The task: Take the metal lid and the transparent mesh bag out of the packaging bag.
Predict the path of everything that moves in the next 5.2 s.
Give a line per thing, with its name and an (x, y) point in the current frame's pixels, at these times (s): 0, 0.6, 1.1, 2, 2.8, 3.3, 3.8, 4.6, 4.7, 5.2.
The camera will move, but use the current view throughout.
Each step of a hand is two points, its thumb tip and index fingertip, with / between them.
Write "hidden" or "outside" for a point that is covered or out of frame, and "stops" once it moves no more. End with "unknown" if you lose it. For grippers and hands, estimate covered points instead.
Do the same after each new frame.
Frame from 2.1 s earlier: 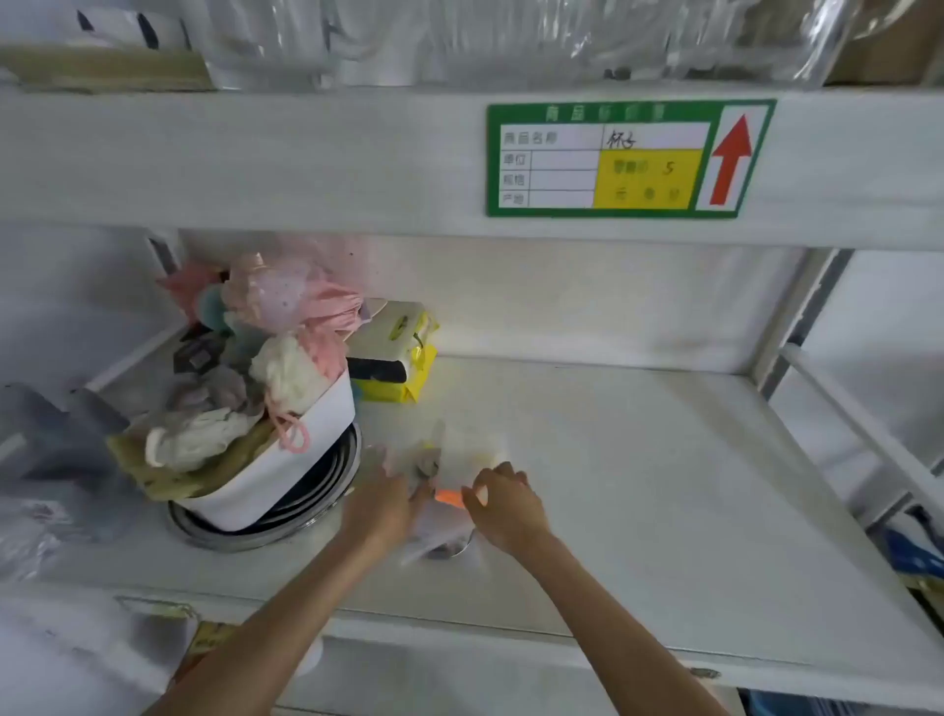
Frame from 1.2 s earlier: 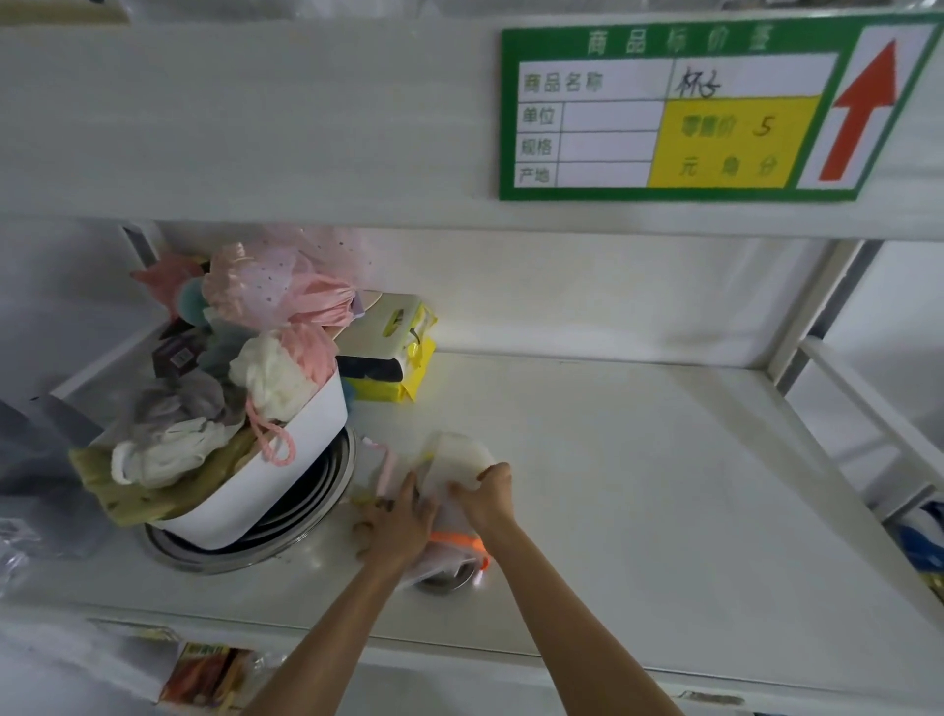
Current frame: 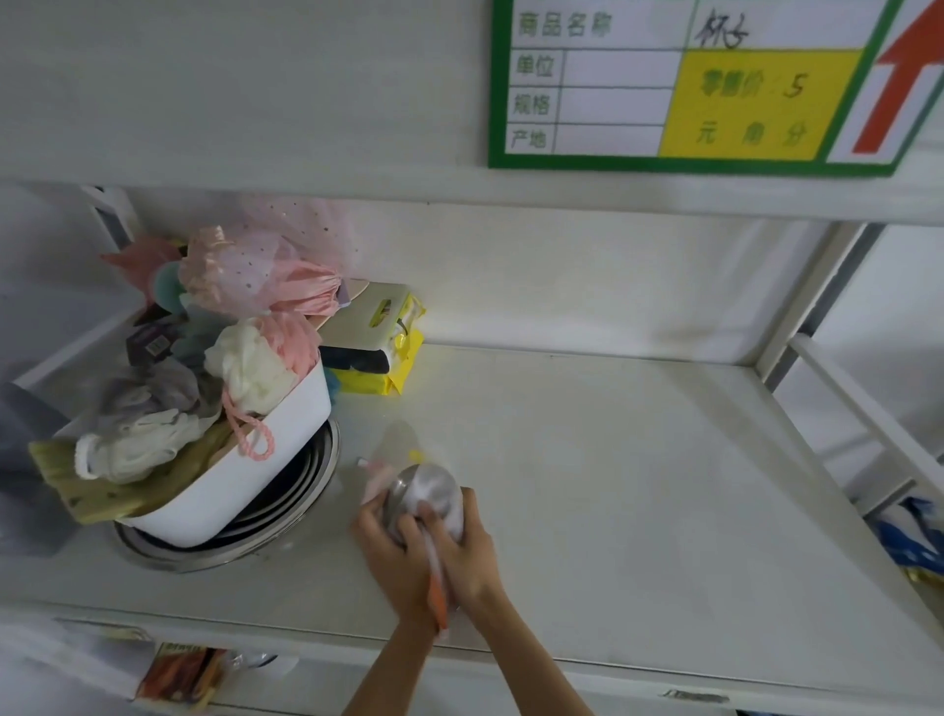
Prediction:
small metal lid: (417, 496) (448, 465) (476, 516) (488, 534) (503, 473) (491, 447) (503, 447) stops
medium metal lid: hidden hidden hidden (461, 564) hidden hidden hidden (477, 553) (484, 546) (480, 546)
large metal lid: (444, 593) (445, 590) (466, 652) (489, 658) (473, 711) (460, 707) (469, 709) (472, 690) (472, 694) (482, 682)
mesh bag with orange trim: (438, 568) (453, 555) (470, 612) (506, 637) (503, 680) (490, 674) (496, 675) (497, 661) (499, 659) (502, 652)
mesh bag with pink trim: (378, 480) (416, 456) (435, 475) (468, 507) (469, 544) (460, 542) (473, 565) (484, 588) (489, 570) (478, 573)
mesh bag with yellow trim: (417, 462) (479, 448) (514, 500) (579, 561) (536, 597) (521, 595) (538, 641) (534, 618) (529, 612) (526, 611)
left hand: (405, 513)/(396, 477) (464, 485)/(440, 446) (507, 549)/(491, 503) (517, 575)/(485, 532) (509, 630)/(495, 596) (488, 621)/(484, 596) (493, 601)/(497, 590) (475, 597)/(482, 599) (476, 605)/(480, 611) (484, 575)/(476, 559)
right hand: (418, 502)/(432, 503) (462, 480)/(469, 497) (507, 551)/(506, 541) (517, 535)/(501, 504) (526, 486)/(515, 467) (499, 458)/(492, 438) (458, 531)/(464, 535) (504, 532)/(489, 529) (516, 522)/(503, 520) (509, 526)/(500, 521)

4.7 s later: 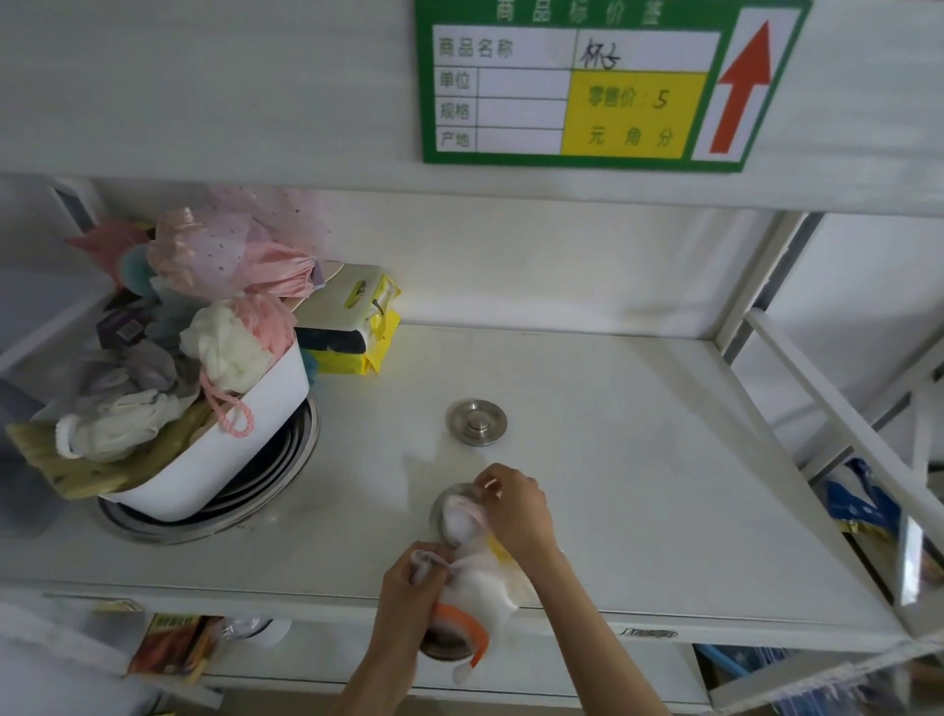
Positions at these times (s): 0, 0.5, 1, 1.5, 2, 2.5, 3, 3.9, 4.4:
medium metal lid: (459, 511) (455, 511) (457, 496) (473, 472) stops
large metal lid: (447, 638) (456, 628) (447, 620) (406, 652) (399, 635) (421, 580) (415, 588) (471, 531) (479, 533)
mesh bag with orange trim: (472, 608) (475, 602) (468, 598) (431, 633) (425, 616) (433, 551) (432, 550) (385, 585) (431, 582)
mesh bag with pink trim: (462, 530) (452, 534) (453, 532) (441, 536) (425, 525) (393, 488) (385, 485) (356, 495) (398, 493)
mesh bag with yellow trim: (499, 565) (495, 565) (492, 564) (482, 585) (467, 566) (446, 516) (442, 515) (410, 533) (446, 524)
left hand: (451, 563)/(454, 567) (458, 535)/(451, 522) (455, 530)/(451, 545) (425, 572)/(428, 584) (416, 564)/(414, 569) (406, 518)/(412, 526) (397, 523)/(404, 526) (361, 558)/(360, 555) (405, 537)/(406, 549)
right hand: (488, 487)/(476, 486) (481, 492)/(474, 488) (491, 478)/(479, 473) (505, 461)/(501, 436) (471, 484)/(464, 470) (440, 659)/(430, 611) (443, 560)/(434, 594) (459, 634)/(442, 592) (484, 591)/(490, 556)

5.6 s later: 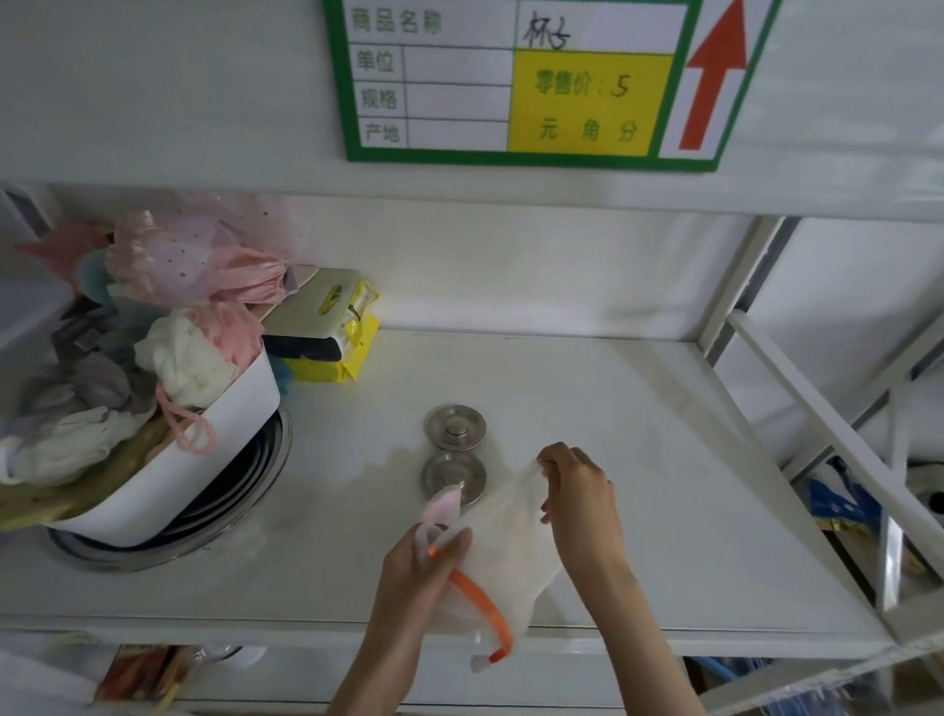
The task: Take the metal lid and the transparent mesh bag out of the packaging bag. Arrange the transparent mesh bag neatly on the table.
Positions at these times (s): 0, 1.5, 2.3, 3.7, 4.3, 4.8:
mesh bag with orange trim: (494, 561) (558, 445) stops
mesh bag with pink trim: (441, 512) (492, 522) (649, 460) (641, 447) stops
mesh bag with yellow trim: (504, 524) (533, 593) (595, 596) (574, 560) (569, 574) (565, 569)
mesh bag with yellow trim: hidden (497, 635) (558, 626) (507, 660) (526, 638) (520, 641)
left hand: (473, 536)/(460, 547) (523, 563)/(498, 555) (590, 571)/(570, 565) (533, 600)/(521, 590) (550, 585)/(541, 572) (543, 580)/(534, 573)
right hand: (563, 494)/(538, 468) (507, 523)/(478, 493) (654, 415)/(652, 415) (633, 540)/(633, 553) (600, 584)/(638, 577) (601, 701)/(567, 601)

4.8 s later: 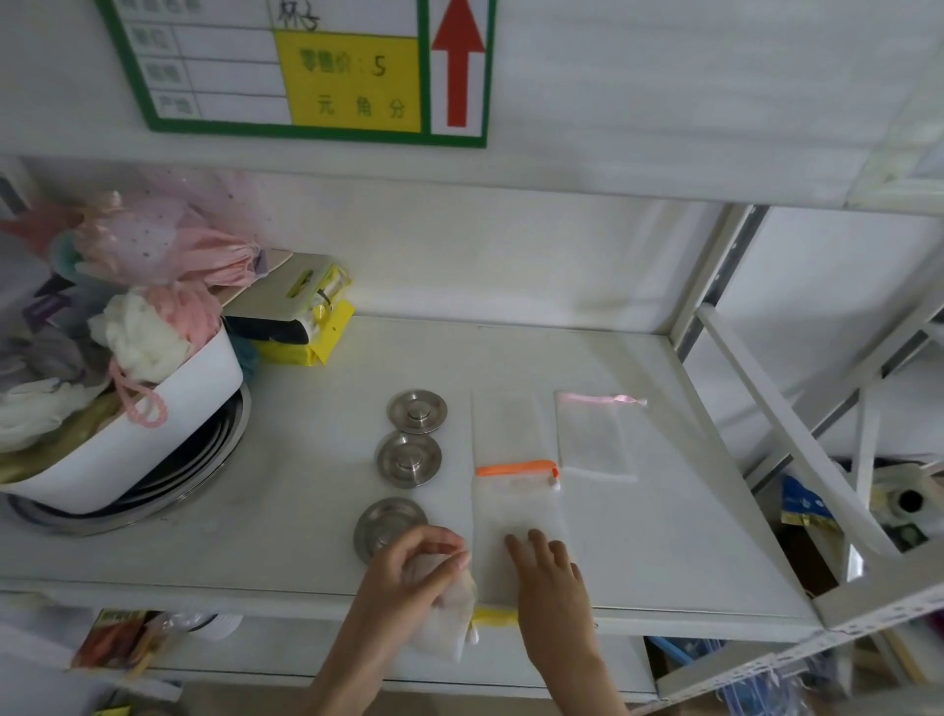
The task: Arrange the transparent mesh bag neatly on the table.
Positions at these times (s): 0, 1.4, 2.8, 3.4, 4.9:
mesh bag with yellow trim: (443, 610) (558, 564) (612, 547) (608, 537) (642, 574)
left hand: (469, 553)/(464, 547) (602, 566)/(575, 521) (617, 553)/(624, 544) (612, 584)/(611, 542) (518, 541)/(509, 529)
right hand: (534, 674)/(510, 579) (590, 521)/(589, 503) (605, 537)/(605, 522) (622, 538)/(597, 504) (596, 542)/(613, 552)

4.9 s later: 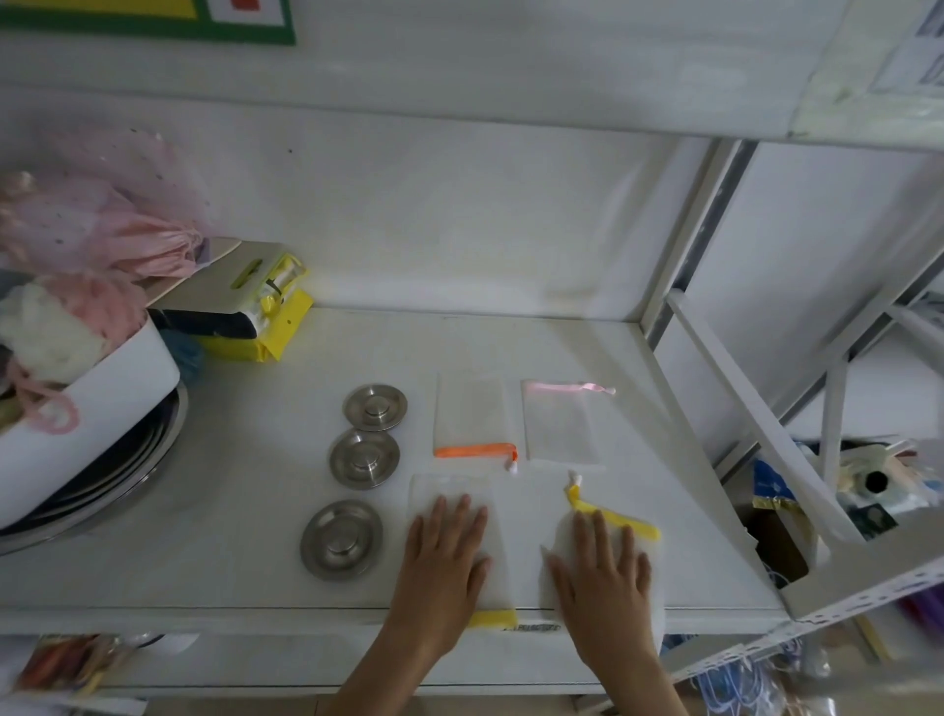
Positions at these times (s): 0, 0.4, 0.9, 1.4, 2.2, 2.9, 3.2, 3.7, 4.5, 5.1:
mesh bag with yellow trim: (456, 551) (468, 533) (466, 542) (466, 542) (467, 532) (464, 527) (460, 537) (476, 548) (457, 541) (454, 533)
mesh bag with yellow trim: (609, 570) (572, 542) (570, 548) (570, 548) (568, 550) (569, 551) (566, 549) stops
left hand: (477, 542)/(471, 528) (491, 553)/(486, 518) (479, 446)/(488, 416) (462, 437)/(472, 412) (490, 635)/(475, 566) (479, 652)/(480, 570) (431, 715)/(457, 605) (463, 508)/(467, 510) (459, 513)/(471, 487) (478, 535)/(476, 515)
right hand: (558, 540)/(579, 548) (519, 524)/(533, 514) (555, 450)/(550, 433) (533, 438)/(529, 419) (544, 601)/(548, 562) (572, 609)/(563, 591) (568, 643)/(559, 603) (553, 627)/(552, 588) (535, 591)/(547, 568) (537, 558)/(537, 524)

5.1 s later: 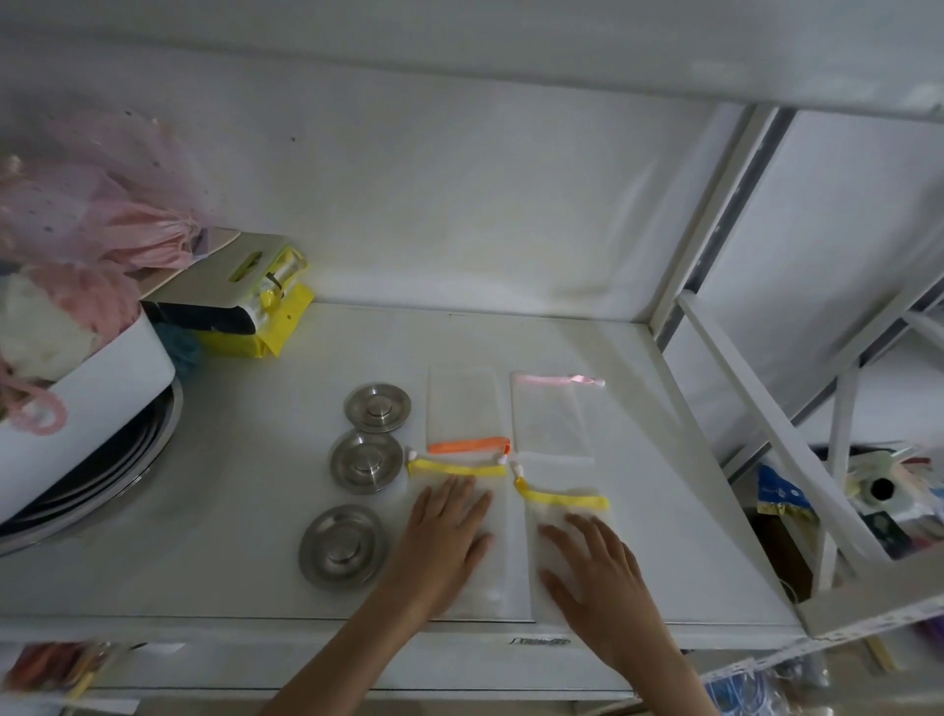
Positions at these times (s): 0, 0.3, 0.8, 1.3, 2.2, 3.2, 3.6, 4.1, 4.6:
mesh bag with orange trim: (468, 410) (468, 410) (468, 410) (468, 410) (466, 408) (449, 402) (463, 404) stops
left hand: (484, 543)/(481, 521) (509, 495)/(530, 474) (531, 480)/(514, 479) (477, 487)/(481, 456) (450, 429)/(462, 418) (479, 425)/(487, 407) (475, 427)/(486, 400) (476, 431)/(482, 408) (480, 554)/(486, 526)
right hand: (546, 569)/(545, 533) (545, 560)/(544, 521) (550, 572)/(549, 515) (557, 543)/(552, 514) (554, 454)/(542, 436) (544, 457)/(537, 435) (535, 432)/(535, 412) (532, 433)/(536, 411) (558, 548)/(551, 520)

